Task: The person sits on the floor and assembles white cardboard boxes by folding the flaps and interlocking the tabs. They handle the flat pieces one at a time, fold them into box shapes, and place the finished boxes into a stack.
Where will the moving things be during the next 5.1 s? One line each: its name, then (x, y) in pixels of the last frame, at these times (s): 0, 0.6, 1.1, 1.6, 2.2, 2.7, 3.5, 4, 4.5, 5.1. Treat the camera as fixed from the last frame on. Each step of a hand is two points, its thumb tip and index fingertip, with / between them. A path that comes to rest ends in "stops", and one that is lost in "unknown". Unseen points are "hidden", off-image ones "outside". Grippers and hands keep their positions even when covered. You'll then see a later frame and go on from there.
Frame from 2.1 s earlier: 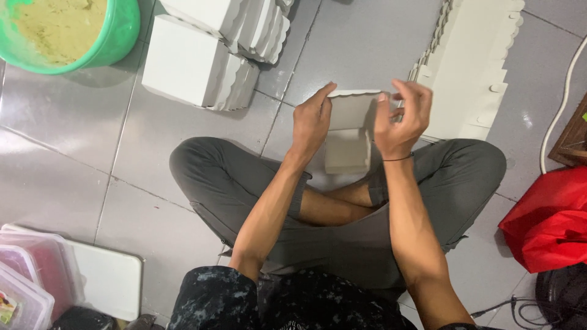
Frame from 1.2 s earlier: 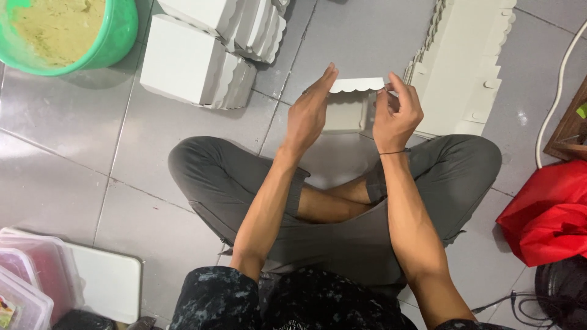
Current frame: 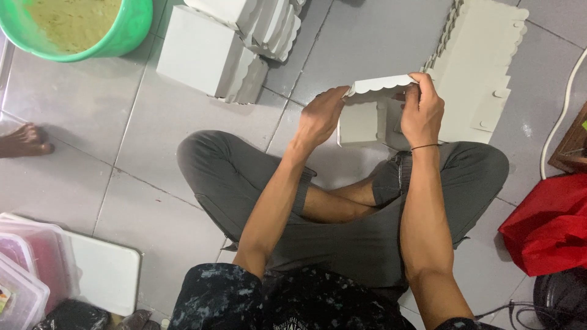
white cardboard box with scalloped lid: (371, 112) (362, 101) (366, 104) (365, 103) (363, 91) (361, 86) (359, 109) (329, 38) (333, 5) (330, 11)
left hand: (343, 99)/(351, 89) (322, 106)/(339, 92) (353, 100)/(333, 89) (357, 113)/(338, 112) (347, 104)/(332, 102) (346, 102)/(338, 98) (355, 114)/(332, 98) (327, 48)/(316, 58) (334, 17)/(338, 40) (433, 111)/(429, 69)
right hand: (415, 88)/(407, 83) (394, 113)/(388, 98) (402, 122)/(391, 111) (382, 114)/(390, 112) (376, 109)/(386, 105) (376, 102)/(378, 98) (386, 88)/(375, 88) (388, 87)/(394, 80) (368, 95)/(373, 86) (340, 122)/(340, 124)

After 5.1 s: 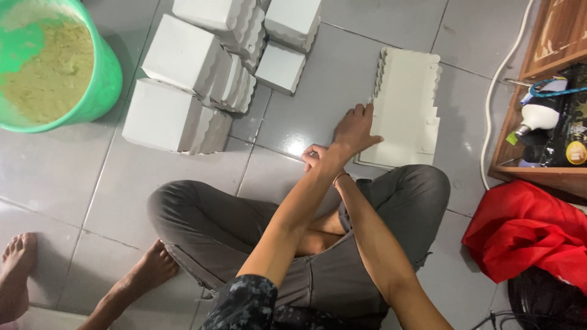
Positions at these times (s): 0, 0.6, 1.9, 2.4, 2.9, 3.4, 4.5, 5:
white scalloped cardboard box blank: (405, 108) (406, 110) (319, 123) (324, 119) (324, 110) (328, 108) (335, 110) (333, 111)
left hand: (380, 139)/(369, 105) (373, 131)/(365, 115) (287, 139)/(287, 137) (302, 151)/(283, 141) (300, 179)/(304, 165) (302, 164)/(301, 148) (307, 149)/(304, 154) (314, 146)/(304, 151)
right hand: (302, 157)/(303, 159) (302, 158)/(300, 158) (329, 172)/(341, 163) (349, 166)/(356, 152) (326, 173)/(328, 164) (333, 169)/(339, 151) (328, 155)/(336, 140) (321, 164)/(326, 150)

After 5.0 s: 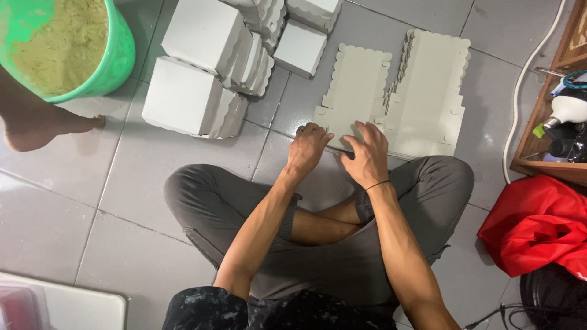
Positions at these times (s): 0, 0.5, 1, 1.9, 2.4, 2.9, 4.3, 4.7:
white scalloped cardboard box blank: (356, 98) (357, 99) (358, 99) (358, 98) (354, 104) (348, 105) (339, 92) (339, 93)
left hand: (333, 134)/(322, 140) (316, 133)/(306, 122) (320, 136)/(317, 134) (333, 139)/(326, 130) (338, 144)/(330, 140) (316, 148)/(314, 145) (332, 139)/(337, 133) (331, 138)/(337, 133)
right hand: (339, 153)/(345, 139) (334, 146)/(333, 144) (333, 147)/(328, 136) (338, 148)/(336, 137) (338, 150)/(335, 144) (336, 137)/(332, 134) (342, 141)/(349, 131) (343, 141)/(349, 132)

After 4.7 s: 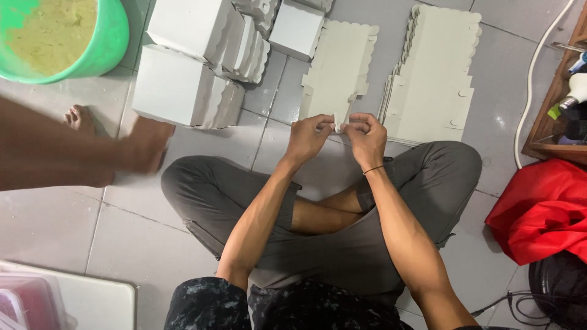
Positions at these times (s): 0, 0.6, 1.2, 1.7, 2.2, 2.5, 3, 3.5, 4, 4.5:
white scalloped cardboard box blank: (338, 77) (339, 75) (337, 83) (336, 97) (335, 105) (334, 114) (339, 110) (350, 105) (355, 106) (357, 109)
left hand: (331, 125)/(337, 120) (338, 126)/(340, 123) (333, 135)/(340, 133) (332, 123)/(329, 108) (314, 127)/(317, 105) (309, 134)/(319, 114) (325, 119)/(327, 116) (333, 134)/(334, 131) (334, 139)/(335, 138) (322, 133)/(320, 122)
right hand: (344, 128)/(350, 118) (341, 128)/(348, 119) (337, 130)/(348, 129) (347, 145)/(355, 132) (357, 138)/(354, 110) (360, 144)/(352, 116) (364, 138)/(362, 109) (351, 126)/(347, 119) (342, 127)/(343, 121) (341, 131)/(340, 124)

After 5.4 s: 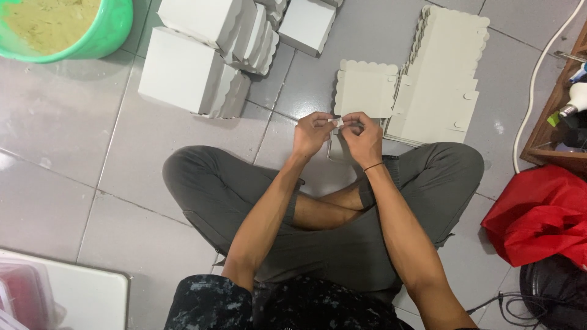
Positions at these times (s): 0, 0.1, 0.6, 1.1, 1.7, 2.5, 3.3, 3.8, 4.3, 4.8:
white scalloped cardboard box blank: (364, 106) (364, 107) (360, 107) (355, 111) (336, 108) (319, 101) (327, 97) (325, 98) stops
left hand: (338, 122)/(332, 118) (337, 122)/(331, 118) (337, 122)/(335, 118) (341, 128)/(332, 127) (314, 126)/(309, 128) (344, 119)/(334, 120) (342, 117)/(342, 114) stops
right hand: (344, 128)/(344, 122) (344, 128)/(344, 122) (345, 124)/(339, 120) (341, 128)/(339, 125) (357, 118)/(354, 118) (348, 130)/(343, 124) (347, 114)/(345, 119) stops

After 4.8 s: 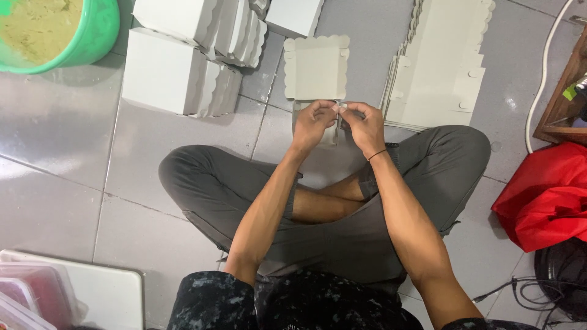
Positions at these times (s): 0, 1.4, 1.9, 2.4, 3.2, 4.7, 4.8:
white scalloped cardboard box blank: (316, 92) (321, 109) (331, 120) (327, 133) (322, 127) stops
left hand: (338, 108)/(336, 106) (305, 89)/(268, 67) (313, 91)/(296, 67) (330, 96)/(330, 87) (342, 106)/(342, 99) (342, 107)/(344, 105) (342, 106)/(344, 103)
right hand: (342, 107)/(342, 107) (341, 118)/(343, 116) (357, 98)/(364, 96) (343, 101)/(345, 98) (346, 102)/(347, 99) stops

